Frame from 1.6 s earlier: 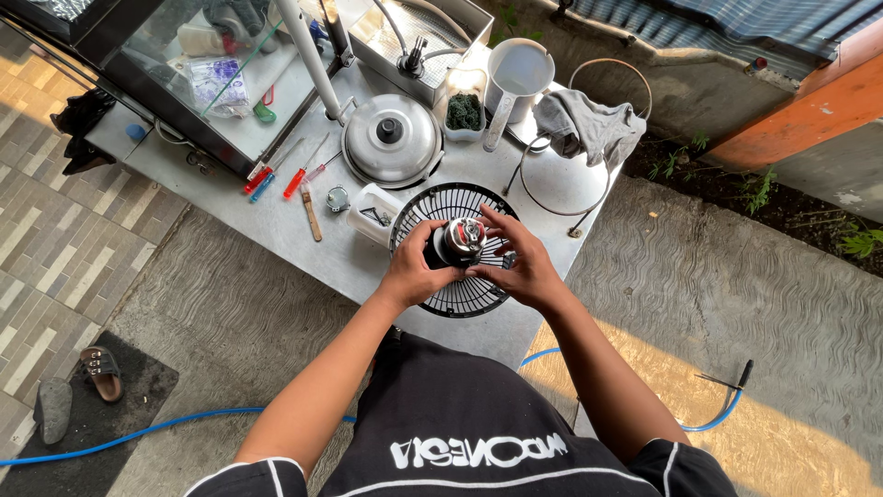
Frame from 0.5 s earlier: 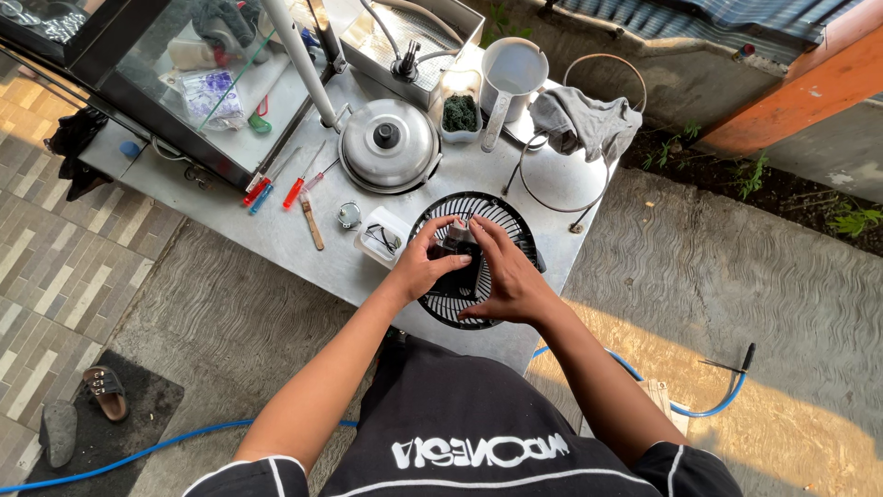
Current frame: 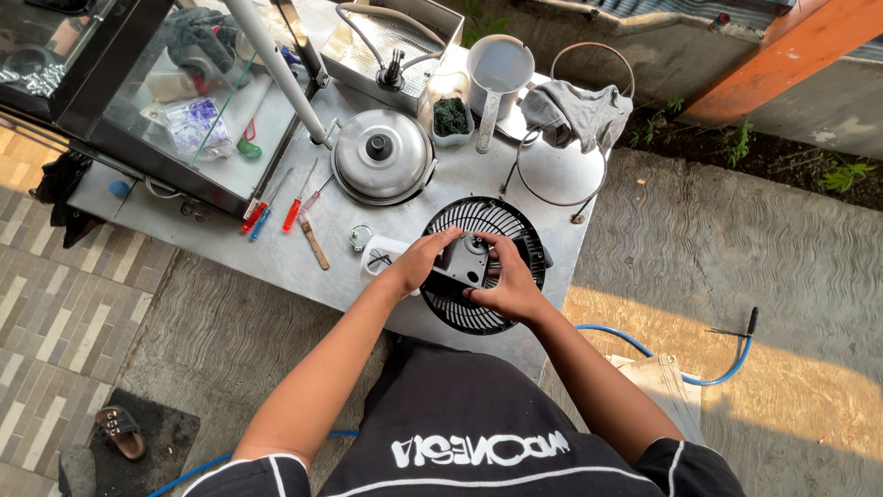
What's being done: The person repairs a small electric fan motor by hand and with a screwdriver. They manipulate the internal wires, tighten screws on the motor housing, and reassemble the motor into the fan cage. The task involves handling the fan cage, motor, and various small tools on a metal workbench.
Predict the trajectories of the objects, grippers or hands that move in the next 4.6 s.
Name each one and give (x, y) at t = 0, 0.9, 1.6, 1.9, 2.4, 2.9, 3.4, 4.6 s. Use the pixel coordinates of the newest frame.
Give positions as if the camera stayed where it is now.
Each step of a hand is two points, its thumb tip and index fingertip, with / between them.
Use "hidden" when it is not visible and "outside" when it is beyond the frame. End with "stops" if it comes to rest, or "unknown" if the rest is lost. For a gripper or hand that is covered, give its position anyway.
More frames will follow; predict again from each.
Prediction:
round black fan cage: (481, 265) (458, 273) (460, 277) (457, 269) (460, 256) stops
left hand: (449, 229)/(470, 238) (429, 244)/(443, 250) (433, 253)/(439, 263) (420, 255)/(427, 240) (362, 224)/(366, 220) (239, 236)/(256, 243) (111, 211)/(105, 202) outside
right hand: (469, 294)/(478, 237) (462, 282)/(458, 257) (456, 281)/(464, 269) (460, 273)/(472, 260) (463, 228)/(464, 237) (354, 206)/(359, 199) (245, 181)/(236, 174) (13, 59)/(5, 48)

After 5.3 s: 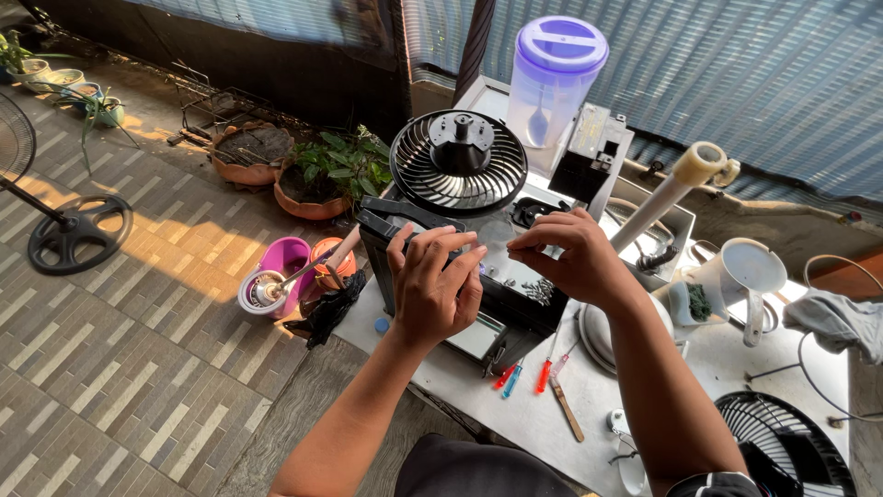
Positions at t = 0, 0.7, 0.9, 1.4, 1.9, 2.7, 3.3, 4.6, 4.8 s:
dark-handled screwdriver: (830, 487) (830, 487) (830, 487) (830, 487) (830, 487) (799, 456) (852, 446) outside outside
small screw: (508, 247) (692, 394) (765, 461) outside outside outside (853, 481) (852, 480) (846, 483)
left hand: (472, 263)/(481, 250) (698, 410)/(696, 400) (769, 475)/(768, 471) outside outside outside/(859, 494) (855, 489)/(849, 477) (846, 481)/(846, 472) (837, 481)/(842, 474)
right hand: (511, 257)/(510, 249) (694, 401)/(699, 391) (768, 473)/(779, 465) outside outside (827, 489)/(823, 465) (864, 454)/(862, 444) outside outside

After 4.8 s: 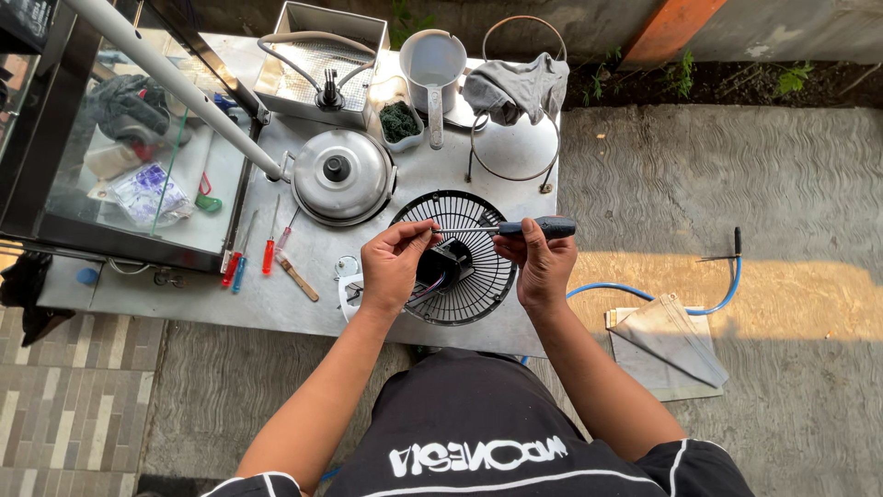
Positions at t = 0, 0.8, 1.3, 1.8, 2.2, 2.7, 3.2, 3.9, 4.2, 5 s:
dark-handled screwdriver: (513, 228) (490, 244) (499, 242) (513, 247) (521, 251) (514, 262) (505, 268) (470, 274) (463, 273) (448, 267)
small screw: (436, 231) (415, 237) (415, 224) (441, 231) (450, 232) (442, 254) (435, 265) hidden hidden hidden
left hand: (427, 232)/(433, 224) (403, 240)/(409, 234) (399, 242)/(393, 210) (421, 265)/(407, 256) (430, 262)/(434, 250) (428, 265)/(441, 248) (418, 262)/(430, 256) stops
right hand: (530, 220)/(527, 224) (505, 245)/(516, 234) (510, 242)/(511, 231) (525, 245)/(526, 238) (532, 248)/(532, 240) (520, 259)/(526, 249) (505, 265)/(510, 257) (458, 274)/(466, 264) (451, 276)/(458, 265) (435, 270)/(443, 259)

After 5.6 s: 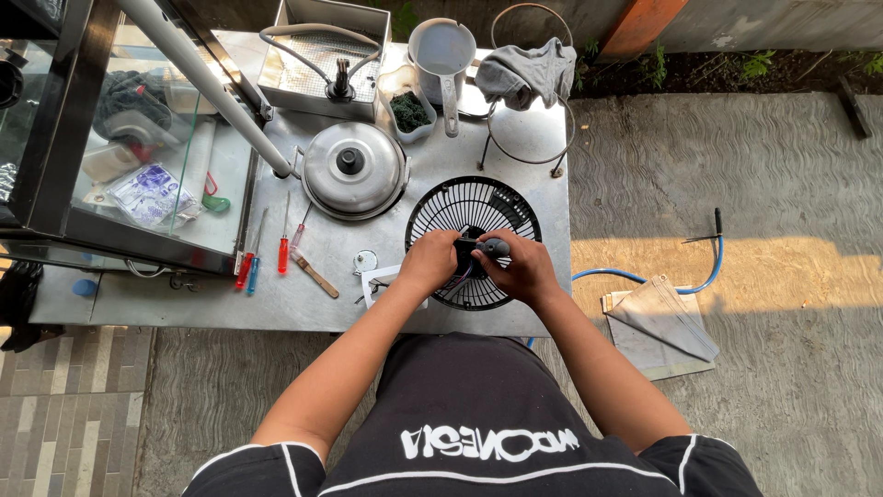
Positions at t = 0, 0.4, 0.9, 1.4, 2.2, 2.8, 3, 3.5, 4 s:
dark-handled screwdriver: (490, 247) (487, 247) (478, 248) (478, 248) (476, 249) (474, 245) (472, 246) (470, 240) hidden
right hand: (475, 255)/(483, 242) (474, 257)/(481, 237) (475, 262)/(474, 228) (495, 258)/(476, 231) (473, 265)/(463, 251) (486, 255)/(470, 243) (472, 265)/(464, 251) (485, 250)/(483, 243) (477, 256)/(495, 259)

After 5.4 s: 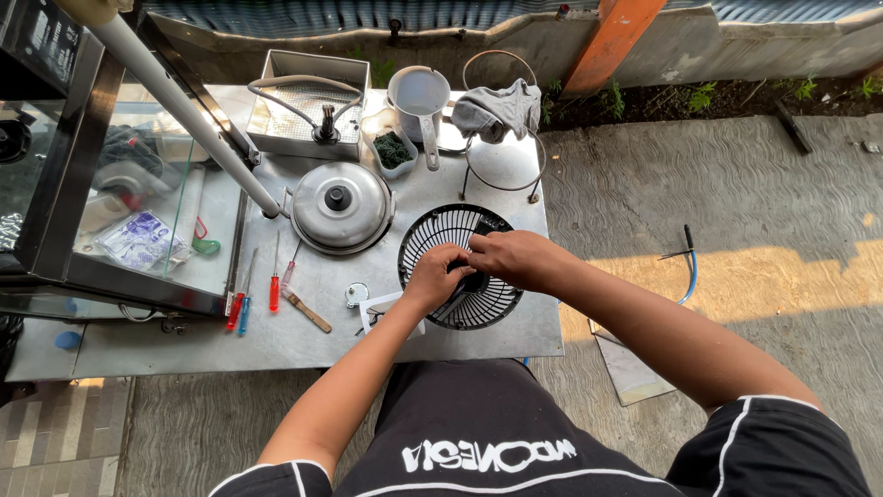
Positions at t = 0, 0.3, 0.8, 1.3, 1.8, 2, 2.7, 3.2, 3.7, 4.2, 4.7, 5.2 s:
left hand: (472, 270)/(467, 263) (472, 271)/(469, 264) (473, 268)/(471, 262) (474, 274)/(473, 268) (474, 271)/(472, 262) (473, 272)/(471, 264) (473, 272)/(470, 265) (473, 270)/(472, 262) (475, 269)/(470, 264) (469, 312)/(468, 242) (463, 302)/(465, 264) (470, 299)/(468, 262)
right hand: (481, 272)/(473, 258) (479, 269)/(491, 263) (498, 261)/(479, 250) (485, 269)/(501, 269) (483, 278)/(479, 250) (495, 258)/(472, 249) (470, 264)/(511, 262) (486, 268)/(497, 253) (470, 260)/(504, 254) (491, 270)/(496, 262) (485, 284)/(488, 280) (487, 281)/(502, 278)

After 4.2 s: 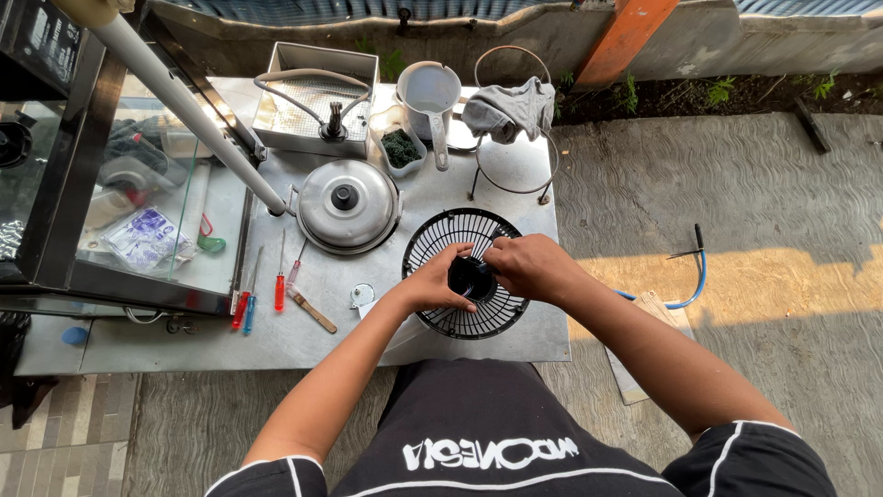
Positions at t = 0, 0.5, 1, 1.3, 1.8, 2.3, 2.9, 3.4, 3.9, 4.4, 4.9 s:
round black fan cage: (466, 273) (467, 274) (470, 274) (471, 275) (467, 275) (469, 274) (467, 276) (465, 275) (473, 275) (480, 262) (472, 262)
dark-handled screwdriver: (487, 268) (477, 278) (488, 277) (489, 282) (488, 278) (486, 278) (490, 281) (490, 286) (564, 228) (527, 237) (540, 227)
left hand: (473, 315)/(473, 244) (468, 304)/(470, 265) (474, 302)/(473, 264) (472, 312)/(471, 259) (469, 318)/(465, 266) (478, 313)/(470, 269) (478, 313)/(468, 269) (468, 315)/(466, 270) (459, 317)/(467, 266) (481, 302)/(461, 258) (472, 292)/(461, 262)
right hand: (497, 273)/(501, 265) (490, 287)/(494, 283) (492, 284)/(508, 281) (496, 291)/(506, 285) (495, 288)/(496, 277) (506, 298)/(502, 292) (501, 292)/(493, 289) (496, 299)/(493, 285) (572, 241)/(566, 228) (528, 256)/(533, 229) (532, 227)/(526, 216)

